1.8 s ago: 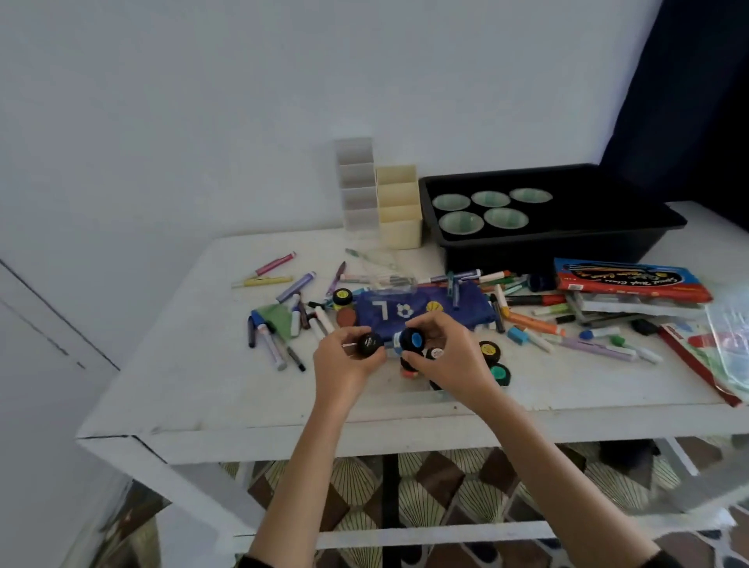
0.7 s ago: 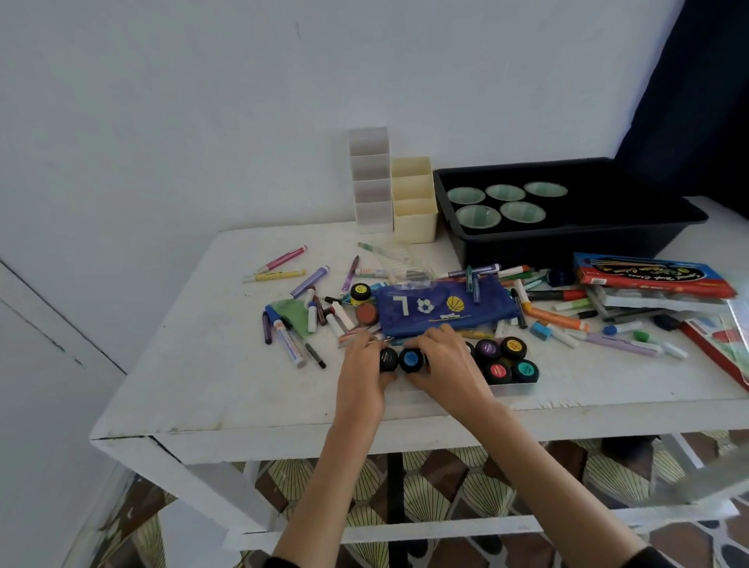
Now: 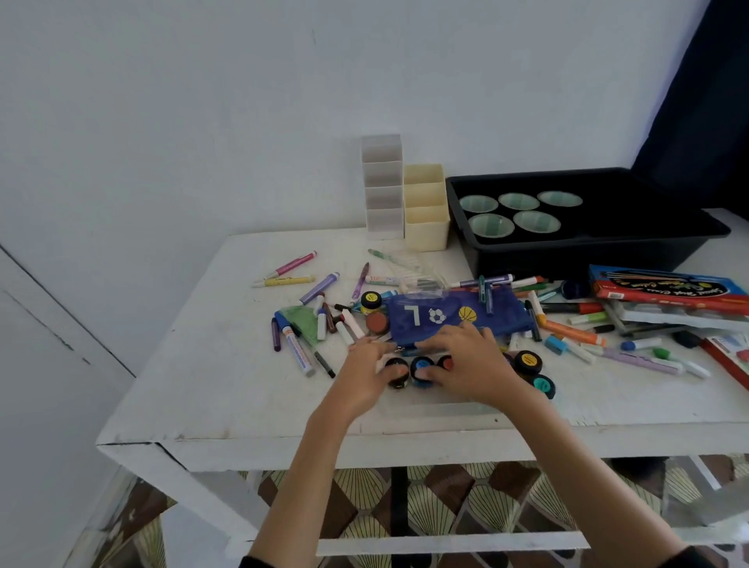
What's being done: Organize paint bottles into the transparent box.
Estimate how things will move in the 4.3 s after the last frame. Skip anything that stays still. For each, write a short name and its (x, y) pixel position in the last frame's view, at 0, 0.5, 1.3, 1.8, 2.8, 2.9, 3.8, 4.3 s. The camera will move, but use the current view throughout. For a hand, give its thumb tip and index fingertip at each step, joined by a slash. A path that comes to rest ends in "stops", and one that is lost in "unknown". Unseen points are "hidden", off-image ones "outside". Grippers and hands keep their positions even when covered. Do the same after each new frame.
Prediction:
yellow paint bottle: (371, 302) (369, 300) (363, 292) (412, 338) (423, 391) (425, 392) (428, 393) hidden
brown paint bottle: (377, 322) (376, 320) (398, 311) (461, 329) (461, 388) (460, 388) (456, 392) hidden
left hand: (404, 362)/(403, 339) (347, 313)/(374, 286) (372, 295)/(364, 278) (424, 336)/(409, 318) (441, 399)/(430, 371) (439, 390)/(431, 371) (424, 379)/(422, 363) (472, 321)/(470, 321)
right hand: (414, 364)/(413, 336) (375, 327)/(376, 299) (395, 314)/(403, 309) (464, 323)/(454, 313) (456, 395)/(450, 364) (453, 393)/(446, 362) (443, 389)/(446, 369) (502, 349)/(499, 343)

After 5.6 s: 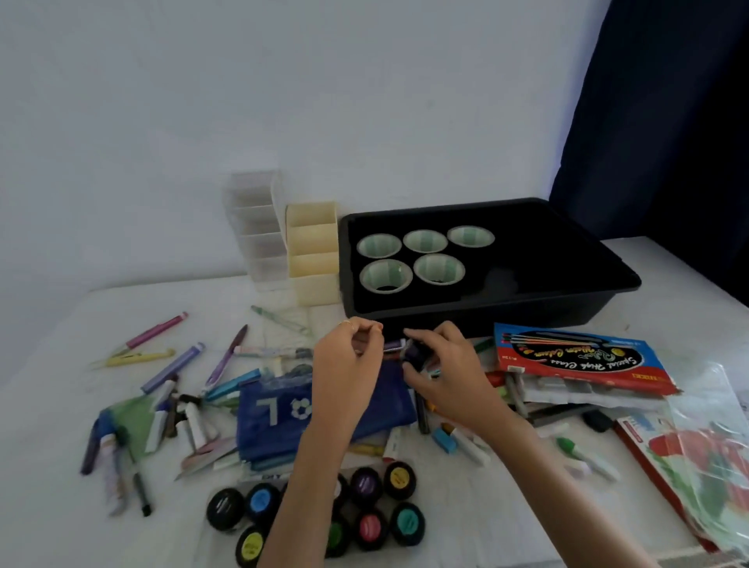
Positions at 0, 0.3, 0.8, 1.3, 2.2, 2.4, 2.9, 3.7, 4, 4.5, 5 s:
dark blue paint bottle: (417, 353) (330, 406) (200, 540) (204, 567) (211, 557) stops
left hand: (374, 323)/(381, 327) (289, 386)/(296, 388) (187, 489)/(201, 470) (202, 520)/(204, 498) (199, 522)/(202, 499) (183, 526)/(184, 484) outside/(239, 496) (281, 515)/(295, 467) (290, 519)/(293, 463) (332, 502)/(324, 425) (601, 439)/(596, 408)
right hand: (401, 363)/(403, 325) (319, 417)/(328, 388) (198, 547)/(200, 507) outside/(206, 536) (232, 563)/(214, 547) (229, 548)/(241, 506) (258, 548)/(286, 505) (311, 529)/(334, 477) (332, 530)/(365, 450) (389, 473)/(404, 421) (663, 447)/(641, 412)

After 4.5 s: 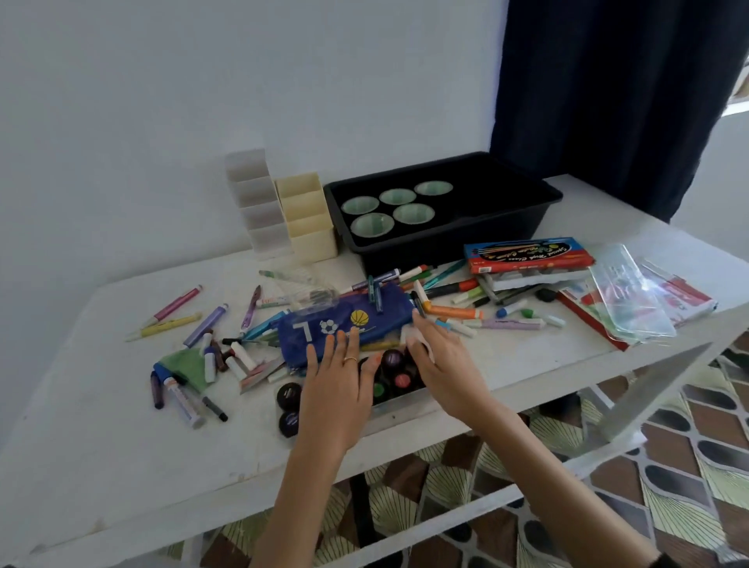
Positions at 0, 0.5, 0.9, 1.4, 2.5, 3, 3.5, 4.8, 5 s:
transparent box lid: (630, 292) (630, 292) (617, 286) (624, 257) (345, 340) (350, 373) (360, 382) stops
left hand: (374, 355)/(353, 320) (543, 285)/(538, 271) (614, 292)/(602, 278) (622, 275)/(592, 252) (278, 359)/(283, 355) (268, 388)/(257, 382) (279, 402)/(268, 394) (296, 419)/(266, 403) (319, 425)/(260, 406)
right hand: (409, 333)/(411, 304) (582, 285)/(567, 267) (646, 293)/(643, 280) (660, 254)/(665, 240) (418, 315)/(417, 296) (417, 345)/(423, 325) (425, 357)/(429, 340) (403, 396)/(431, 347) (405, 397)/(433, 345)

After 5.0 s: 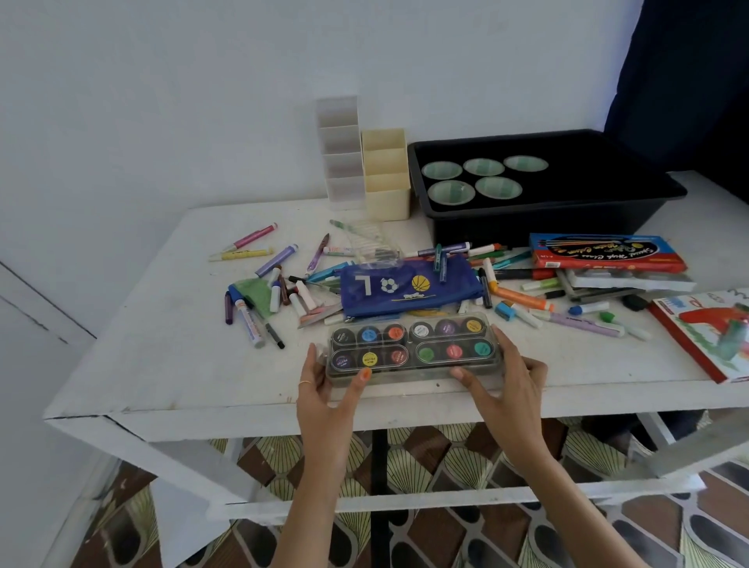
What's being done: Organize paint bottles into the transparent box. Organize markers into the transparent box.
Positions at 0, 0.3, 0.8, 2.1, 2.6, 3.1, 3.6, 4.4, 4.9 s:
black paint bottle: (343, 338) (343, 338) (343, 338) (600, 216) outside outside outside outside hidden
light blue paint bottle: (369, 336) (369, 336) (369, 336) (631, 220) outside outside outside outside hidden
yellow paint bottle: (370, 360) (370, 360) (370, 359) (628, 244) outside outside outside outside hidden
brown paint bottle: (398, 357) (398, 357) (398, 357) (664, 249) outside outside outside hidden hidden
dark blue paint bottle: (342, 362) (342, 362) (342, 362) (605, 236) outside outside outside outside hidden
transparent paint box: (413, 355) (413, 355) (413, 355) (669, 257) outside outside outside outside outside
transparent box lid: (413, 344) (412, 343) (413, 344) (666, 246) outside outside outside outside outside
left hand: (367, 372)/(316, 342) (363, 371)/(322, 341) (369, 373)/(326, 338) (627, 271)/(573, 215) outside/(731, 210) outside/(748, 245) outside outside (544, 241)/(559, 228)
right hand: (456, 368)/(495, 325) (458, 373)/(495, 327) (456, 375)/(499, 328) (731, 292)/outside outside outside outside outside (570, 245)/(562, 241)

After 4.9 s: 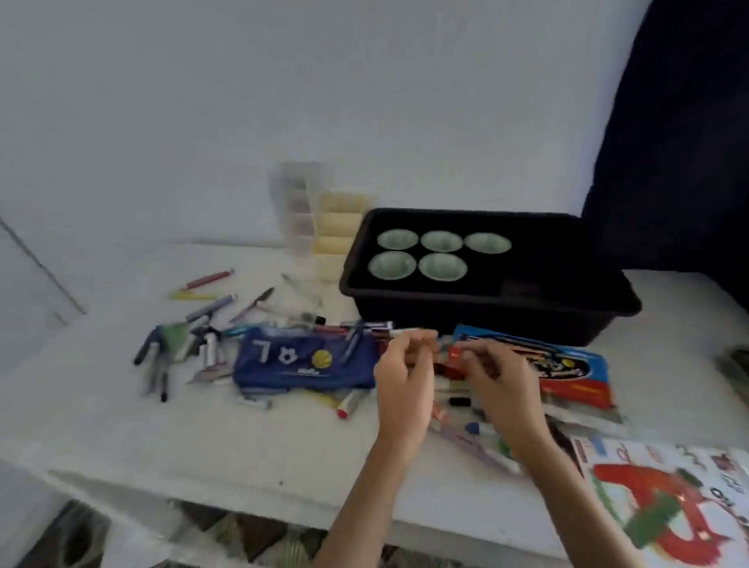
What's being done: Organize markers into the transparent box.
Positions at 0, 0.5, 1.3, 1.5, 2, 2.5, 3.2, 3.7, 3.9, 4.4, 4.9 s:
clear plastic marker case: (298, 309) (298, 309) (281, 286) (283, 278) (319, 344) (320, 446) stops
blue pencil pouch: (307, 358) (307, 358) (307, 358) (307, 358) (307, 358) (307, 358) (307, 358) (323, 363) (315, 356) (241, 324) (121, 331)
left hand: (423, 345)/(440, 335) (251, 325)/(258, 310) (252, 320)/(263, 295) (215, 294)/(217, 264) (207, 341)/(204, 313) (223, 430)/(227, 408) (229, 359)/(226, 346) (254, 337)/(251, 329) (241, 326)/(239, 321) (154, 310)/(151, 307) (11, 341)/outside
right hand: (465, 354)/(453, 348) (322, 329)/(316, 321) (266, 300)/(271, 291) (274, 283)/(280, 269) (357, 343)/(369, 321) (354, 444)/(363, 415) (345, 364)/(351, 350) (346, 355)/(351, 324) (344, 348)/(352, 330) (332, 354)/(338, 340) (249, 356)/(249, 347)

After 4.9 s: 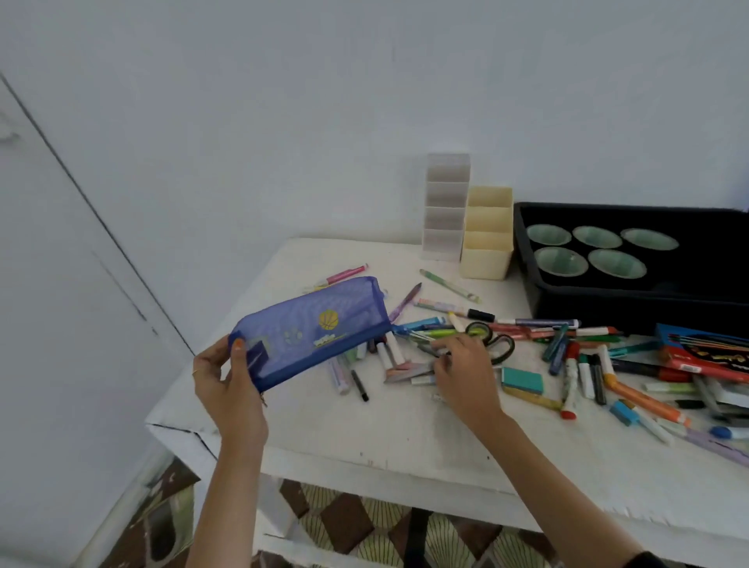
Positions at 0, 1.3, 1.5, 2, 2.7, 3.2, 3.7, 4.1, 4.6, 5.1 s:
blue pencil pouch: (310, 329) (247, 356) stops
white marker with dark cap: (384, 356) (384, 356) (384, 353) (384, 346) (437, 406) (446, 437) stops
white marker with peach cap: (394, 349) (394, 349) (392, 346) (402, 337) (463, 399) (458, 435) (457, 443) (458, 442) (461, 444) hidden
left hand: (234, 340)/(229, 342) (336, 331)/(326, 326) (376, 336)/(371, 333) (392, 342)/(382, 336) (448, 402)/(440, 390) (449, 427)/(439, 418) (443, 433)/(442, 429) (444, 434)/(444, 430) (397, 371)/(399, 372) (368, 333)/(360, 324)
right hand: (443, 356)/(436, 346) (415, 331)/(409, 324) (391, 339)/(396, 334) (398, 340)/(410, 324) (458, 392)/(464, 372) (452, 422)/(455, 400) (454, 441)/(452, 409) (455, 440)/(447, 401) (445, 383)/(430, 380) (391, 337)/(389, 332)

